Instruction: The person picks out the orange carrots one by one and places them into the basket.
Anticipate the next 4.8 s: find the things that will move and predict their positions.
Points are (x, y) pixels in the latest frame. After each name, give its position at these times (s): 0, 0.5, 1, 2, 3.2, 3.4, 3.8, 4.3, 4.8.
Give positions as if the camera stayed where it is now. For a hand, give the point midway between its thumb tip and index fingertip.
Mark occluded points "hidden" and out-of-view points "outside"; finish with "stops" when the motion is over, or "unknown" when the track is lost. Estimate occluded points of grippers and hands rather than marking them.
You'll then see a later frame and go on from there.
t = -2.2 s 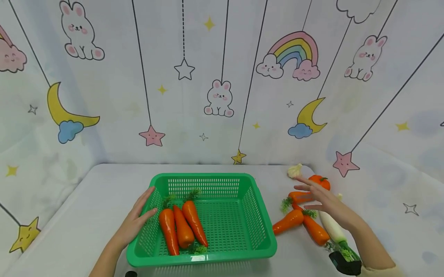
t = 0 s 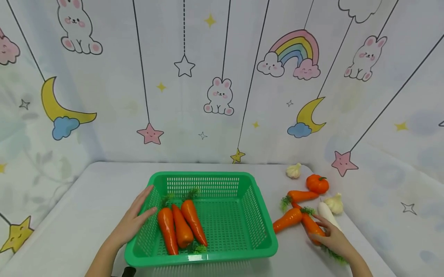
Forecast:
orange carrot with green top: (312, 228) (311, 230) (312, 228) (297, 201) (244, 190) (237, 193) (228, 195) (216, 203) (210, 215)
right hand: (314, 225) (313, 228) (316, 227) (302, 201) (248, 190) (240, 193) (229, 197) (216, 206) (209, 221)

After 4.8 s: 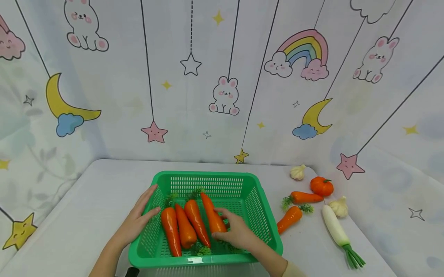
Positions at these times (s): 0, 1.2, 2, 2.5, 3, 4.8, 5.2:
right hand: (213, 222) (212, 226) (239, 207) (256, 202) (286, 194) (293, 213) (294, 213)

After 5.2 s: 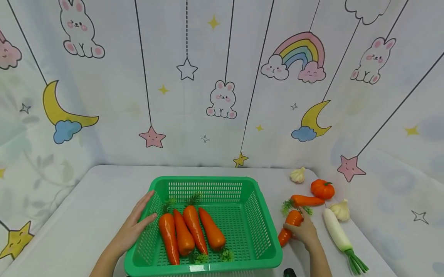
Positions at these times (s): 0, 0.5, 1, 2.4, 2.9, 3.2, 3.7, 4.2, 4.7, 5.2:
orange carrot with green top: (291, 225) (292, 223) (292, 217) (245, 208) (225, 210) (221, 215) (220, 221) (220, 224) stops
right hand: (295, 217) (296, 214) (296, 205) (241, 194) (219, 199) (213, 205) (212, 213) (213, 214) (216, 205) (226, 193)

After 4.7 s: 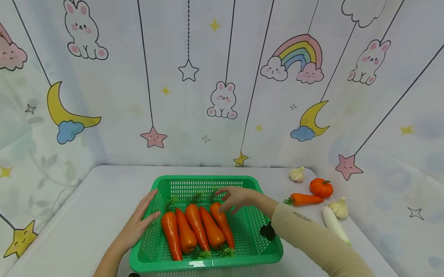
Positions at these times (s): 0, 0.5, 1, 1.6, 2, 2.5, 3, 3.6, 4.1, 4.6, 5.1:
right hand: (218, 203) (227, 191) (255, 177) (288, 172) (302, 173) (306, 182) (300, 189) (296, 192) (298, 197) stops

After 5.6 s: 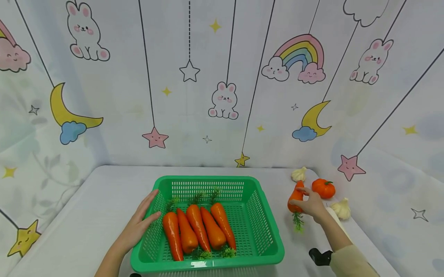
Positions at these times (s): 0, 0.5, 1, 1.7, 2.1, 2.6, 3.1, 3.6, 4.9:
orange carrot with green top: (297, 199) (286, 194) (272, 191) (249, 203) (243, 212) (236, 217) (235, 220) stops
right hand: (296, 197) (286, 194) (273, 192) (248, 206) (241, 215) (236, 221) (233, 226) stops

